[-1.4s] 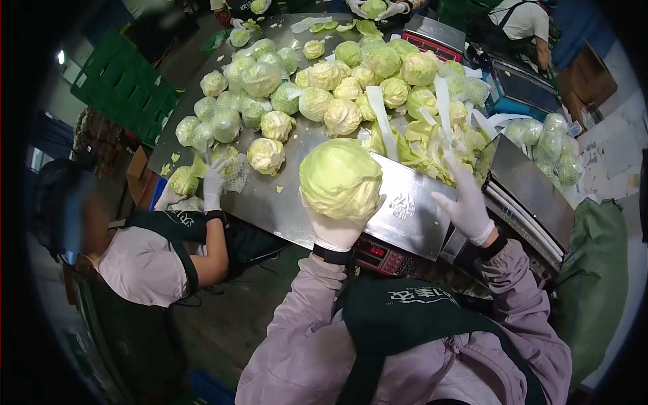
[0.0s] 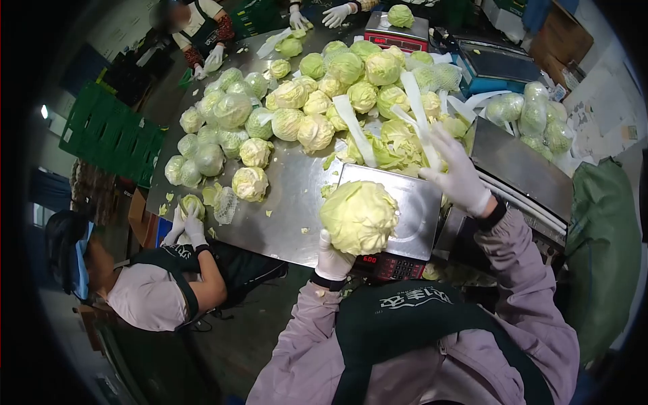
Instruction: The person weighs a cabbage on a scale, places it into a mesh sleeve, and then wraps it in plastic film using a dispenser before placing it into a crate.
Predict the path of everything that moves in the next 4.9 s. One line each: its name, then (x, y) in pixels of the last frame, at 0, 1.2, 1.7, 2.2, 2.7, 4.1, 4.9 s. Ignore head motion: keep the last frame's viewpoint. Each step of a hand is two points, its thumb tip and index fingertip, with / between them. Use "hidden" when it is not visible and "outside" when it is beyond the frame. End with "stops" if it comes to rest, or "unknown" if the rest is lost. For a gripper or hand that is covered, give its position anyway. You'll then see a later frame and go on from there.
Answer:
pale green cabbage: (359, 217) (360, 221) (384, 216) (380, 216) (380, 216) (380, 216) (378, 206)
white foam mesh sleeve: (417, 111) (417, 111) (417, 111) (413, 102) (411, 114) (427, 303) (451, 99)
left hand: (318, 230)/(347, 204) (323, 221)/(355, 206) (383, 226)/(369, 198) (320, 240)/(311, 227) (322, 237)/(326, 232) (409, 284)/(427, 280) (387, 227)/(356, 192)
right hand: (424, 175)/(424, 138) (398, 222)/(389, 199) (415, 209)/(408, 202) (420, 137)/(424, 126) (475, 149)/(465, 146) (430, 266)/(420, 262) (428, 167)/(425, 165)

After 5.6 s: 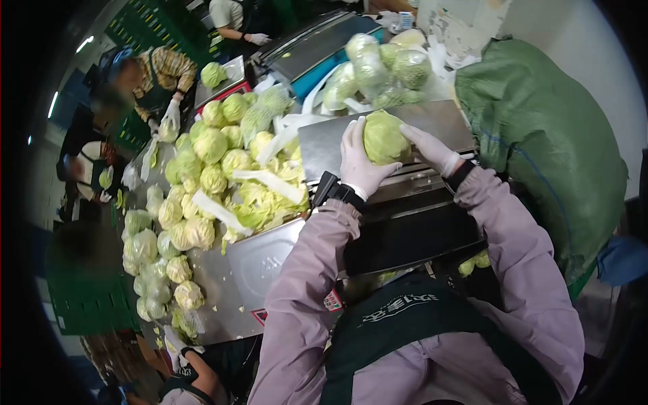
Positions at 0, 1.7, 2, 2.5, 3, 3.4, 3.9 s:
pale green cabbage: (385, 138) (396, 142) (406, 160) (407, 246) (414, 254) (412, 269) (415, 324)
clear plastic film sheet: hidden (388, 144) (402, 164) (409, 244) (416, 254) (412, 269) (416, 324)
left hand: (395, 166)/(361, 119) (379, 152)/(378, 136) (398, 188)/(401, 168) (392, 270)/(393, 266) (348, 263)/(357, 275) (397, 283)/(398, 278) (423, 299)/(435, 271)
right hand: (399, 127)/(386, 128) (404, 115)/(395, 123) (436, 175)/(411, 165) (441, 256)/(425, 250) (482, 236)/(474, 245) (423, 274)/(415, 273) (414, 284)/(397, 292)

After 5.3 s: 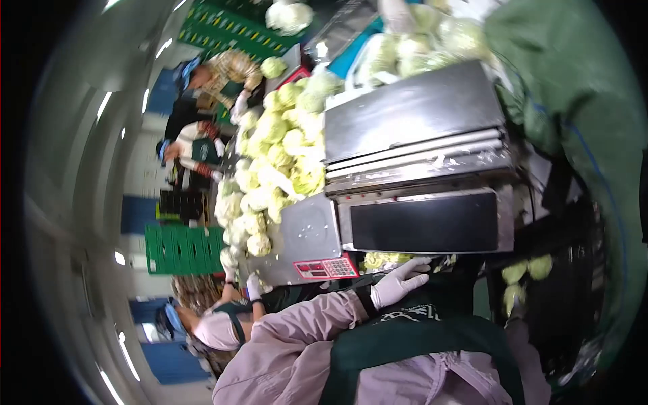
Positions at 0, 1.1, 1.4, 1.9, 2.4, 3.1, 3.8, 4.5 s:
pale green cabbage: (514, 298) (470, 283) hidden hidden hidden hidden hidden hidden
pale yellow-green cabbage: (259, 244) (258, 221) (238, 232) (271, 235) (277, 232) stops
white foam mesh sleeve: (316, 155) (316, 155) (316, 155) (316, 155) (316, 155) (314, 155) (266, 286) (272, 227)
clear plastic film sheet: (514, 298) (470, 283) hidden hidden hidden hidden hidden hidden
left hand: (423, 278)/(427, 260) (259, 218)/(270, 212) (242, 231)/(255, 220) (273, 227)/(284, 222) (275, 230)/(283, 225) (266, 262)/(270, 256) (270, 255)/(271, 252) (277, 254)/(281, 255)
right hand: (518, 292)/(523, 297) (466, 287)/(482, 280) (439, 275)/(451, 263) (404, 275)/(408, 266) (346, 265)/(348, 261) (324, 177)/(332, 170) (274, 248)/(277, 239) (285, 249)/(288, 245)

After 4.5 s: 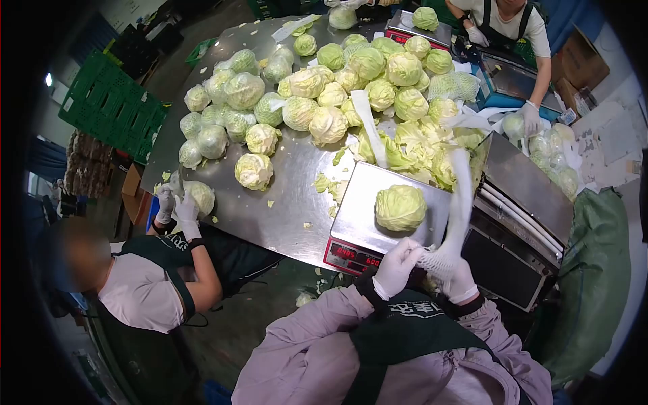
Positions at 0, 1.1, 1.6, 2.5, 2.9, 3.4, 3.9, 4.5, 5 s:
pale yellow-green cabbage: (400, 208) (395, 252) (406, 245) (428, 221) (414, 225) (415, 218) (417, 201) (417, 209) (417, 209)
light green cabbage: (352, 111) (352, 111) (352, 111) (352, 111) (352, 111) (360, 107) (352, 116) (348, 155) (366, 163)
white foam mesh sleeve: (458, 218) (382, 249) (410, 236) (427, 224) (412, 222) (414, 218) (415, 205) (406, 219) (406, 219)
white foam mesh sleeve: (370, 128) (370, 128) (370, 128) (370, 128) (404, 137) (443, 159) stops
left hand: (418, 250)/(421, 252) (371, 231)/(389, 227) (388, 206)/(411, 207) (396, 172)/(399, 173) (397, 126)/(400, 119) (366, 120)/(357, 91) (334, 102)/(359, 102) (322, 147)/(356, 145) (371, 179)/(358, 146)
right hand: (443, 252)/(433, 243) (423, 231)/(418, 230) (461, 213)/(449, 217) (450, 220)/(442, 198) (420, 233)/(440, 203) (426, 216)/(445, 195) (422, 177)/(421, 173) (370, 161)/(369, 134) (381, 171)/(383, 138)

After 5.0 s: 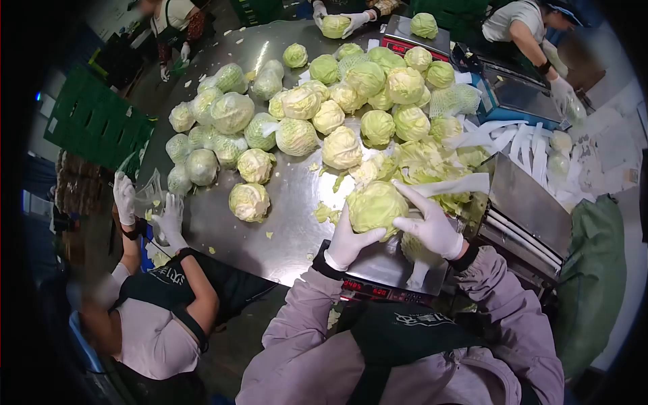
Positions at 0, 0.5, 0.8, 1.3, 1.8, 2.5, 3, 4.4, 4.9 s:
light green cabbage: (377, 210) (383, 229) (385, 232) (374, 236) (371, 240) (372, 258) (379, 246) (373, 248) (373, 248)
white foam mesh sleeve: (451, 186) (451, 186) (451, 186) (442, 188) (437, 191) (444, 294) (464, 291) (481, 333) (437, 313)
left hand: (385, 231)/(367, 190) (395, 256)/(363, 197) (397, 260)/(364, 201) (378, 243)/(359, 222) (362, 254)/(339, 236) (430, 301)/(431, 289) (383, 260)/(383, 250) (440, 312)/(443, 307) (400, 319)/(415, 299)
right hand: (396, 225)/(396, 184) (394, 252)/(389, 222) (397, 252)/(391, 226) (460, 196)/(458, 186) (458, 190)/(459, 176) (464, 271)/(472, 228) (519, 255)/(510, 236) (459, 293)/(457, 287) (455, 284)/(432, 276)

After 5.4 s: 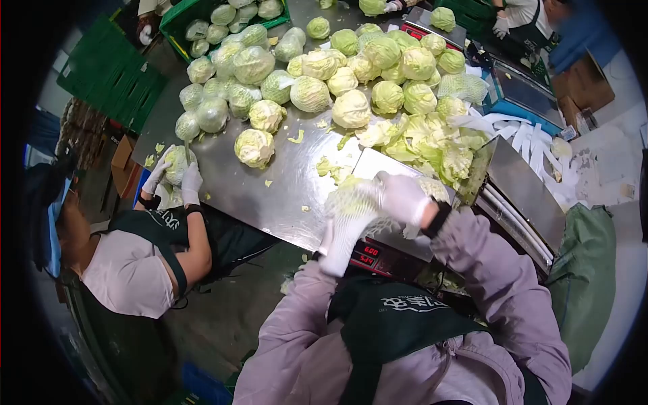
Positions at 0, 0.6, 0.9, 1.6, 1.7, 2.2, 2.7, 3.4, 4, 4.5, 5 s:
pale yellow-green cabbage: (433, 192) (433, 192) (432, 202) (486, 191) (514, 195) (536, 213) (540, 215) (538, 217) (549, 219) stops
light green cabbage: (353, 202) (413, 274) (476, 269) (564, 214) (568, 203) (555, 190) stops
white foam mesh sleeve: (432, 195) (432, 195) (431, 206) (487, 194) (516, 196) (537, 213) (540, 215) (536, 217) (548, 219) stops
white foam mesh sleeve: (349, 218) (410, 262) (479, 259) (562, 215) (566, 205) (555, 189) stops
clear plastic film sheet: hidden hidden hidden hidden hidden hidden hidden hidden (545, 238) (540, 238) (615, 213)
left hand: (372, 216)/(374, 203) (392, 224)/(417, 219) (439, 207)/(431, 168) (503, 182)/(502, 178) (530, 185)/(525, 183) (554, 209)/(548, 193) (552, 210)/(554, 176) (557, 202)/(559, 180) (540, 195)/(542, 183) (519, 225)/(523, 224) (605, 176)/(607, 171)
right hand: (363, 191)/(380, 186) (450, 242)/(421, 234) (509, 255)/(471, 238) (577, 213)/(566, 203) (580, 203)/(570, 193) (564, 189)/(556, 187) (561, 189)/(552, 183) (558, 194)/(549, 191) (572, 234)/(572, 226) (551, 262)/(551, 257) (623, 234)/(623, 229)

